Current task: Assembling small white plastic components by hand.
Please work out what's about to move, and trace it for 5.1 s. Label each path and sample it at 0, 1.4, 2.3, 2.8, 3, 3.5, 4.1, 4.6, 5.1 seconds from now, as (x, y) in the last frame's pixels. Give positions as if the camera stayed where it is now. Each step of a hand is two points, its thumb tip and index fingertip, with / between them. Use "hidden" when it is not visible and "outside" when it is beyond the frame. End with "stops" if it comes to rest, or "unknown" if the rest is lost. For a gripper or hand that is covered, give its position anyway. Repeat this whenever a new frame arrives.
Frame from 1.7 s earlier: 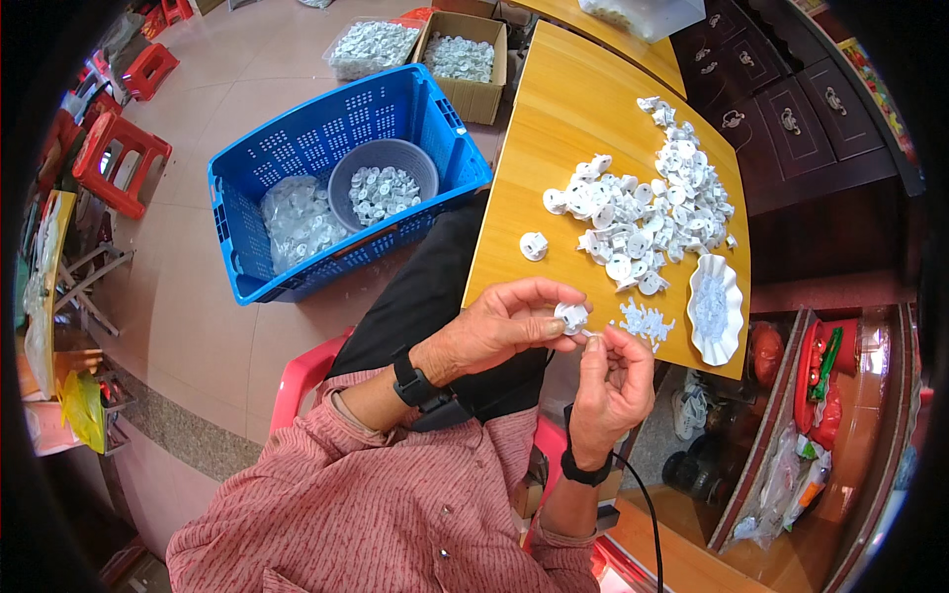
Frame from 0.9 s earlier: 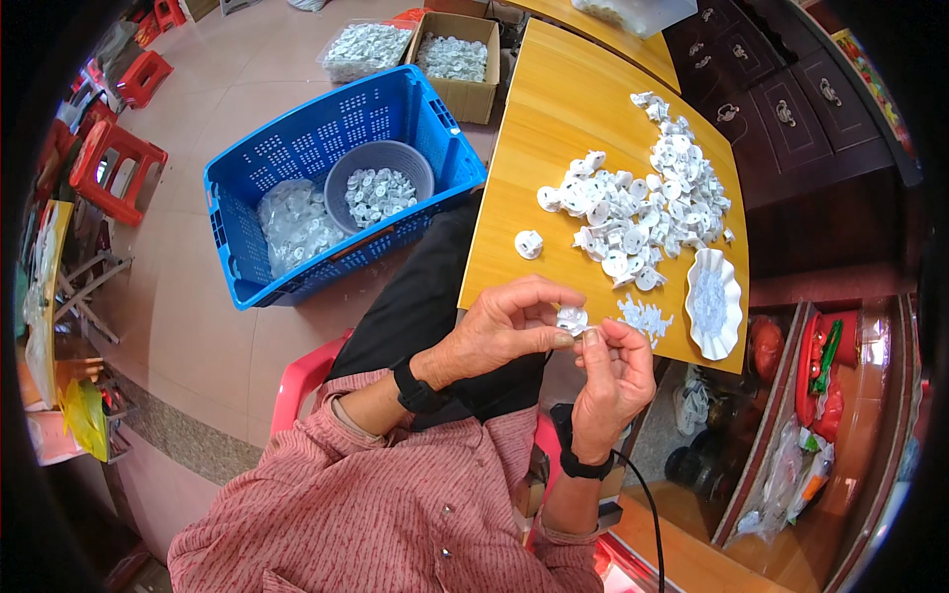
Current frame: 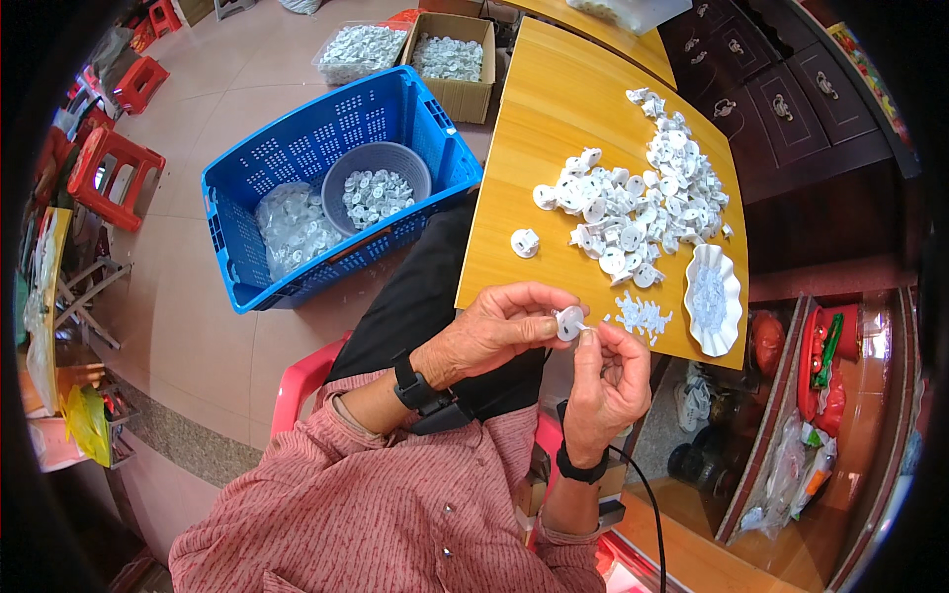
white round plastic disc: (569, 323) (563, 327) (566, 334) (564, 327) (569, 324) (393, 148) hidden hidden hidden
left hand: (550, 323)/(570, 303) (555, 339)/(570, 321) (553, 342)/(568, 322) (554, 337)/(570, 316) (557, 333)/(573, 307) (403, 148)/(411, 144) unknown
right hand: (588, 336)/(602, 330) (581, 332)/(588, 329) (582, 338)/(594, 328) (583, 330)/(593, 322) (589, 331)/(600, 323) (572, 328)/(581, 326) (566, 331)/(574, 328) (596, 327)/(601, 327) (617, 343)/(624, 333)

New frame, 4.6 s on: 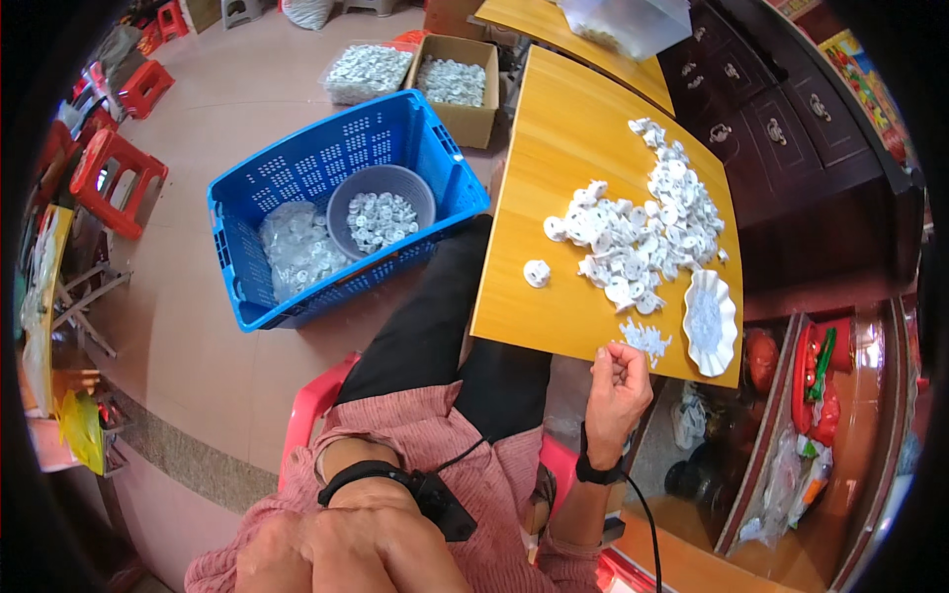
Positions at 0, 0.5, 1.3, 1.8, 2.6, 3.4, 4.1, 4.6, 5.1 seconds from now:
white round plastic disc: (537, 273) (537, 273) (545, 287) (581, 346) (581, 366) (578, 371) (578, 362) stops
small white plastic pin: hidden (611, 359) (603, 362) (596, 364) (587, 370) (586, 366) (585, 363) (585, 363) hidden
left hand: outside (547, 348)/(555, 346) (544, 297)/(553, 272) (563, 337)/(584, 324) (566, 356)/(584, 347) (572, 370)/(586, 360) (569, 355)/(583, 347) (570, 358)/(584, 349) (566, 350)/(584, 346)
right hand: (602, 353)/(607, 353) (621, 367)/(628, 358) (614, 363)/(618, 358) (608, 369)/(605, 355) (592, 377)/(612, 358) unknown

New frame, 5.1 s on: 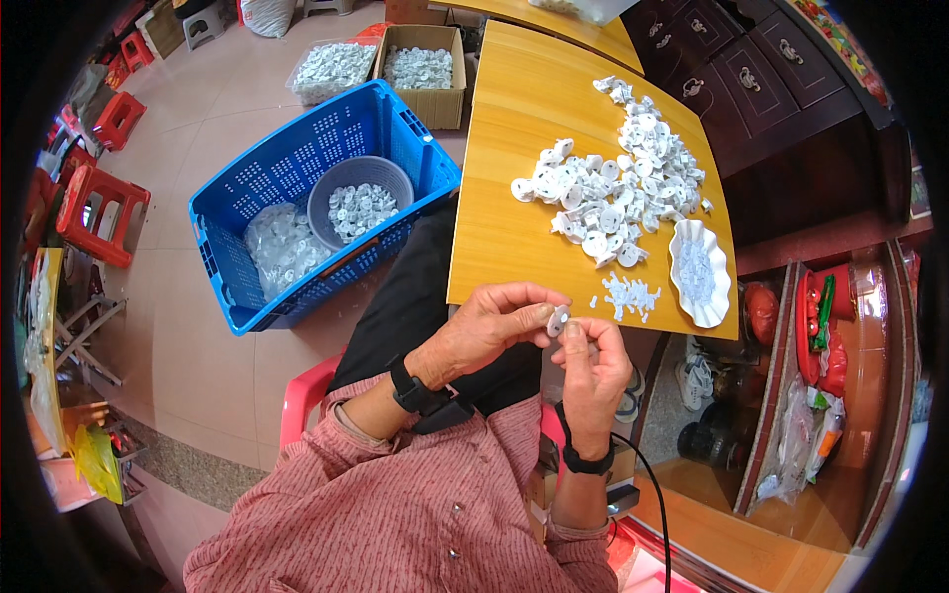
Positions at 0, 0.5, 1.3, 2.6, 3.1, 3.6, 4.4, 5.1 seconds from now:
white round plastic disc: (558, 320) (552, 310) (552, 299) hidden hidden hidden hidden hidden
white round plastic disc: (605, 258) (605, 258) (593, 247) (551, 307) (547, 304) (538, 302) (536, 303) (550, 304)
left hand: (544, 308)/(564, 303) (536, 296)/(558, 289) (533, 288)/(556, 281) (508, 259)/(513, 244) (546, 308)/(552, 295) (541, 299)/(538, 296) (536, 297)/(541, 293) (541, 304)/(554, 295)
right hand: (570, 326)/(573, 330) (584, 325)/(587, 325) (600, 270)/(610, 251) (569, 310)/(574, 300) (558, 312)/(563, 300) (549, 306)/(552, 297) (564, 314)/(563, 303) (559, 321)/(564, 310)

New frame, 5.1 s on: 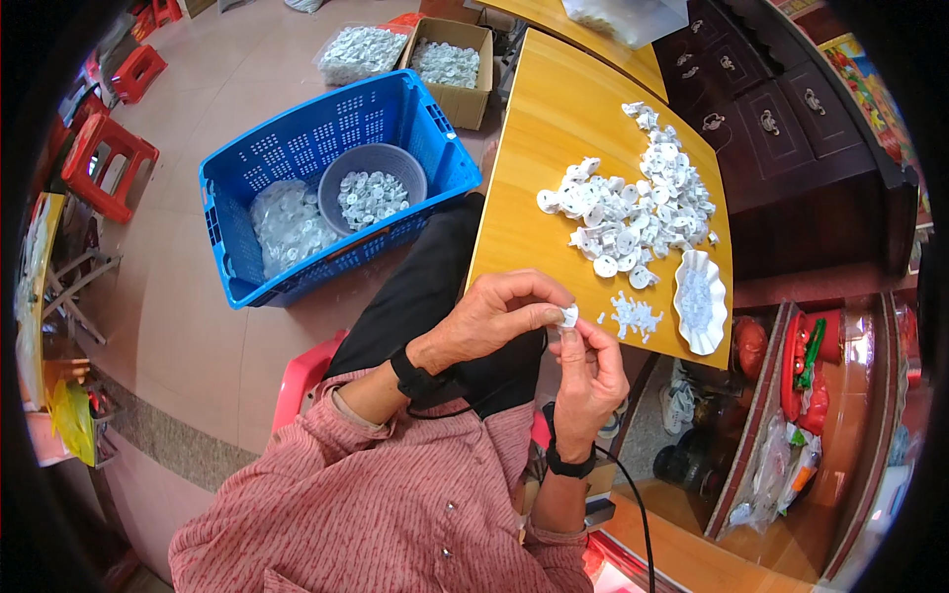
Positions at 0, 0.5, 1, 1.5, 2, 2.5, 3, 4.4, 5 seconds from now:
small white plastic pin: (601, 317) (601, 317) (598, 325) (595, 333) (583, 333) hidden hidden (580, 332) hidden
left hand: (555, 315)/(567, 307) (547, 301)/(558, 298) (536, 289)/(554, 288) (543, 300)/(561, 292) (553, 321)/(571, 309) stops
right hand: (569, 333)/(575, 323) (615, 337)/(619, 329) (592, 340)/(599, 320) (600, 339)/(605, 339) (586, 338)/(593, 340) stops

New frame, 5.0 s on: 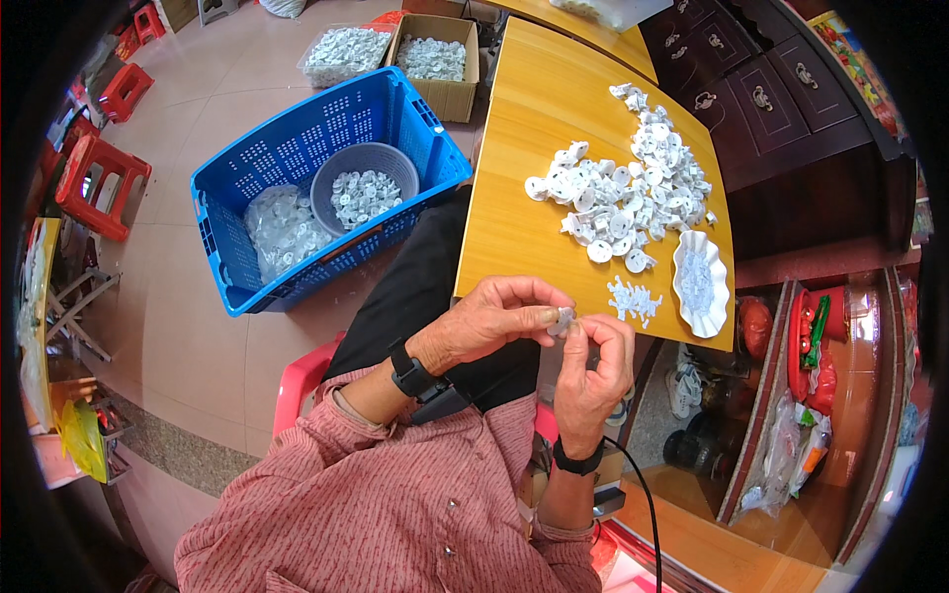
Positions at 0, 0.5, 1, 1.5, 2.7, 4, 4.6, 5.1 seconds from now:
left hand: (549, 310)/(567, 304) (554, 316)/(569, 311) (555, 313)/(568, 312) (549, 303)/(568, 306) (554, 312)/(568, 309) (552, 314)/(572, 305) (550, 305)/(572, 295) (560, 330)/(577, 313)

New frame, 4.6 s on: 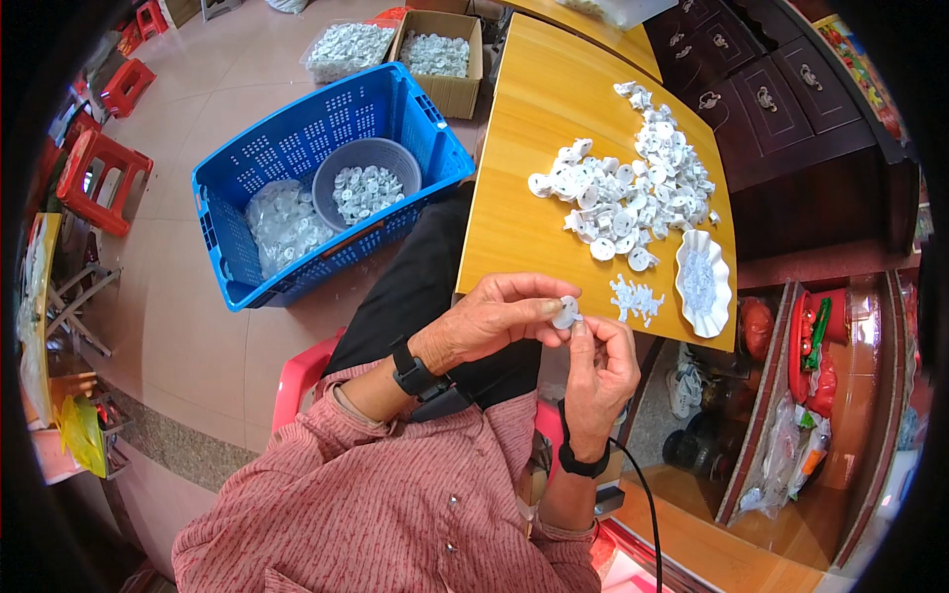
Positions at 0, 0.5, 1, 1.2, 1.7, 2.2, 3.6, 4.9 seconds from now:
left hand: (552, 303)/(574, 293) (562, 328)/(579, 311) (561, 331)/(578, 312) (559, 327)/(576, 308) (557, 319)/(575, 301) (559, 331)/(576, 311) (550, 311)/(576, 297) (551, 310)/(572, 294)

